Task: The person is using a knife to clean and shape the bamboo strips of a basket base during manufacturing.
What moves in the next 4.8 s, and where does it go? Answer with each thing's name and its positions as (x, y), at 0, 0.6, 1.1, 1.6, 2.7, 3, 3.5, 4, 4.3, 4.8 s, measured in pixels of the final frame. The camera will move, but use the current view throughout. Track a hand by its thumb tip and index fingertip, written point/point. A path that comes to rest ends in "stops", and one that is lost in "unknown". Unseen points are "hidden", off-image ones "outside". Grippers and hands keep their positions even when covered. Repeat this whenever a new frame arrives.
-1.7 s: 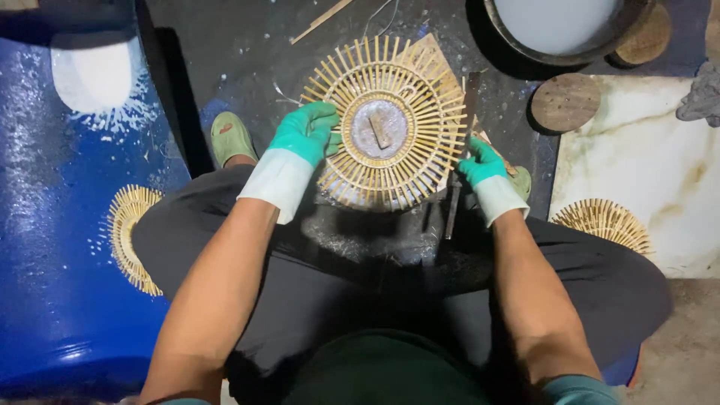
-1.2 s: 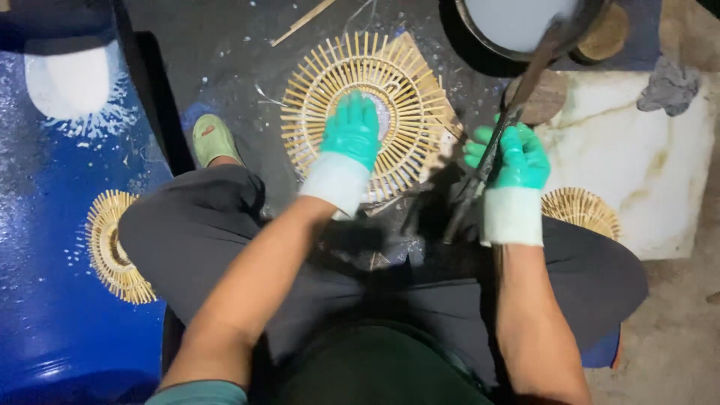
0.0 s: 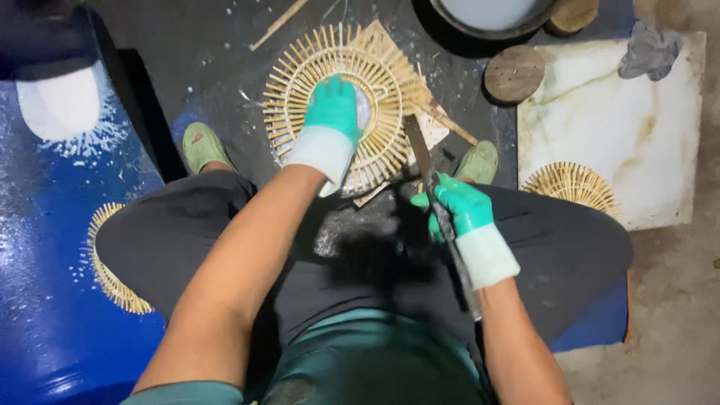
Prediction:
round bamboo basket base: (342, 108) (352, 119) (347, 122) (345, 112) (347, 119) stops
long dark knife: (441, 214) (432, 194) (432, 197) (425, 224) (425, 204) (428, 196) (449, 222) (439, 198) (430, 201) (427, 206)
metal disc with wooden handle: (356, 108) (364, 116) (362, 121) (361, 111) (361, 118) stops
left hand: (357, 127)/(349, 86) (367, 138)/(355, 96) (353, 132)/(357, 106) (354, 126)/(356, 99) (360, 134)/(354, 102) (352, 141)/(361, 109) (349, 133)/(357, 108) (366, 152)/(350, 98) (354, 142)/(359, 99) (355, 134)/(353, 100)
right hand: (441, 190)/(428, 182) (435, 172)/(426, 163) (437, 172)/(425, 165) (430, 201)/(418, 208) (426, 176)/(416, 165) (434, 169)/(422, 162) (453, 192)/(438, 182) (447, 171)/(435, 162) (430, 171)/(421, 173) (422, 176)/(410, 170)

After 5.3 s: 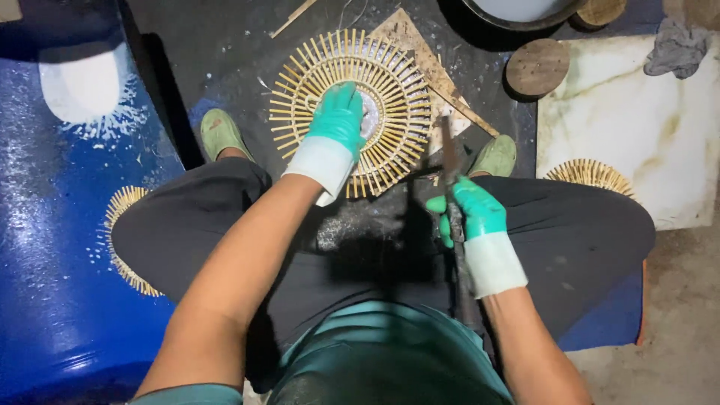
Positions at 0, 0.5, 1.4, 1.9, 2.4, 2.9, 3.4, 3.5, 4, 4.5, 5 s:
round bamboo basket base: (350, 113) (351, 114) (351, 106) (355, 112) (353, 111) (353, 110) (356, 111) (356, 108) (353, 113) (359, 120) (368, 121)
long dark knife: (456, 219) (451, 206) (449, 213) (450, 187) (436, 190) (433, 192) (439, 197) (438, 190) (436, 195) (462, 162) (447, 119)
metal disc with wooden handle: (366, 115) (365, 114) (364, 110) (369, 112) (371, 114) (370, 115) (366, 108) (369, 109) (367, 113) (359, 121) (368, 129)
left hand: (359, 134)/(358, 96) (369, 137)/(352, 98) (353, 124)/(356, 93) (367, 138)/(353, 90) (363, 136)/(357, 88) (359, 128)/(372, 94) (364, 138)/(370, 101) (362, 132)/(357, 88) (368, 141)/(363, 101) (327, 126)/(330, 111) (317, 135)/(317, 118)
right hand: (461, 187)/(446, 179) (456, 178)/(439, 179) (455, 186)/(437, 188) (455, 159)/(439, 146) (435, 156)/(427, 150) (432, 162)/(421, 152) (435, 167)/(421, 160) (442, 160)/(429, 153) (434, 168)/(420, 167) (467, 143)/(478, 127) (469, 118)/(474, 111)

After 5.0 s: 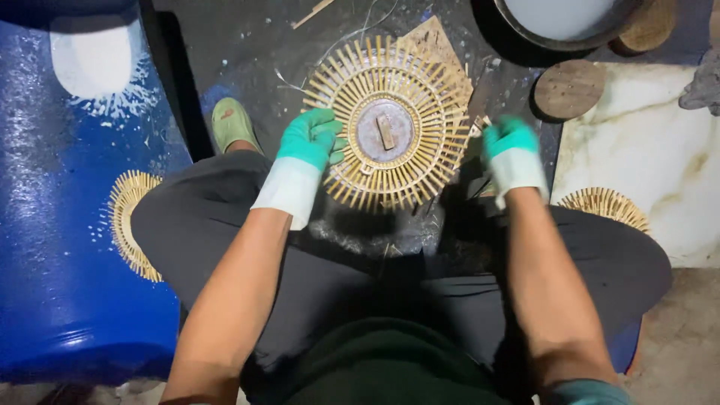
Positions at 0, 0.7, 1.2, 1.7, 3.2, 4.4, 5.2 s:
round bamboo basket base: (385, 123) (370, 133) (379, 130) (384, 124) (377, 102) (370, 110) (362, 110)
metal disc with wooden handle: (385, 132) (375, 139) (383, 135) (389, 131) (378, 111) (371, 119) (364, 120)
left hand: (331, 133)/(332, 116) (385, 151)/(363, 104) (384, 132)/(367, 98) (346, 131)/(348, 92) (328, 118)/(333, 96) (334, 106)/(331, 86) (332, 113)/(328, 72)
right hand: (488, 128)/(493, 122) (382, 115)/(400, 123) (379, 108)/(398, 105) (431, 78)/(458, 113) outside/(484, 34) (458, 19)/(458, 58) (400, 112)/(415, 142)

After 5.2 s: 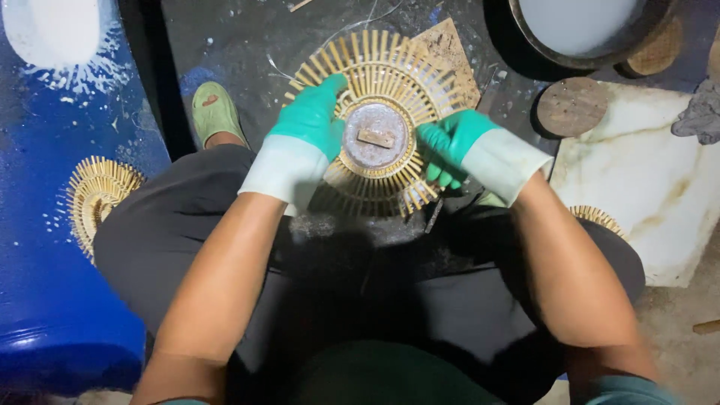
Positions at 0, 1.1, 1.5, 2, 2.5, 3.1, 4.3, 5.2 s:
round bamboo basket base: (375, 126) (368, 100) (366, 94) (372, 117) (366, 119) (361, 127) (386, 133) (371, 160)
metal disc with wooden handle: (375, 136) (372, 133) (371, 132) (371, 132) (384, 127) (375, 135) (388, 145) (374, 165)
left hand: (339, 123)/(340, 79) (305, 180)/(349, 127) (275, 118)/(265, 84) (307, 123)/(301, 103) (376, 138)/(381, 89) (358, 147)/(361, 121) (285, 97)/(297, 92) (364, 99)/(367, 88)
right hand: (420, 134)/(430, 167) (520, 91)/(518, 114) (458, 103)/(453, 114) (439, 121)/(443, 125) (436, 122)/(438, 122) (485, 106)/(490, 126) (460, 129)/(458, 136) (381, 101)/(402, 102)

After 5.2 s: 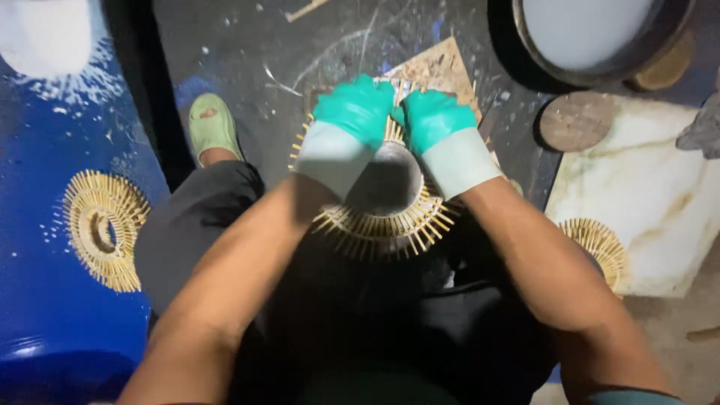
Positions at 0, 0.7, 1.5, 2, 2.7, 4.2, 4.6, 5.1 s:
round bamboo basket base: (380, 174) (383, 161) (380, 175) (384, 167) (377, 127) (369, 127) stops
long dark knife: (440, 223) (440, 223) hidden hidden hidden (483, 272) (462, 269) (465, 264)
metal disc with wooden handle: (384, 180) (383, 166) (381, 184) (388, 174) (388, 130) stops
left hand: (376, 112)/(379, 101) (296, 90)/(293, 84) (357, 120)/(355, 112) (389, 180)/(360, 102) (397, 168)/(376, 93) (392, 165)/(390, 93) (391, 164)/(396, 95) (390, 171)/(397, 107)
right hand: (392, 114)/(414, 116) (539, 104)/(538, 112) (389, 113)/(409, 117) (405, 117)/(430, 116) (434, 136)/(451, 139) (492, 244)/(488, 213) (465, 243)/(448, 221) (474, 241)/(459, 219)

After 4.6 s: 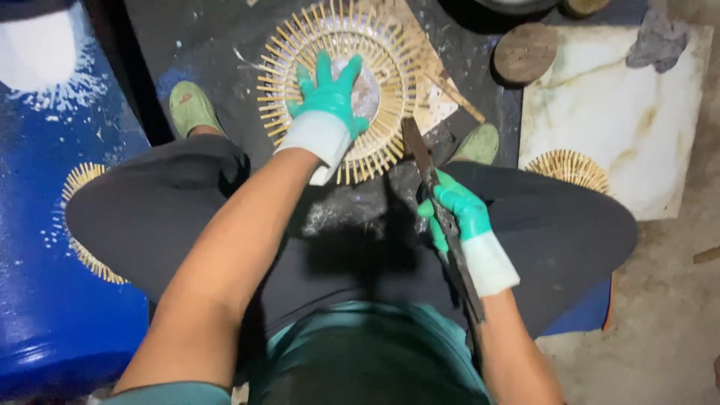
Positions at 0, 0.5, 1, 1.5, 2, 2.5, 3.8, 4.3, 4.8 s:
long dark knife: (443, 216) (447, 210) (444, 218) (442, 218) (451, 213) (478, 210) (439, 213) (437, 211) (455, 216)
left hand: (366, 124)/(360, 53) (365, 130)/(363, 66) (367, 126)/(351, 48) (368, 128)/(365, 63) (368, 126)/(356, 56) (360, 122)/(368, 61) (360, 121)/(378, 67) (364, 127)/(374, 65) (350, 137)/(376, 98)
right hand: (438, 189)/(425, 172) (446, 186)/(435, 168) (448, 185)/(438, 168) (441, 190)/(428, 172) (449, 181)/(443, 161) (419, 175)/(415, 163) (445, 176)/(421, 194) (442, 179)/(424, 173) (458, 172)/(443, 180)

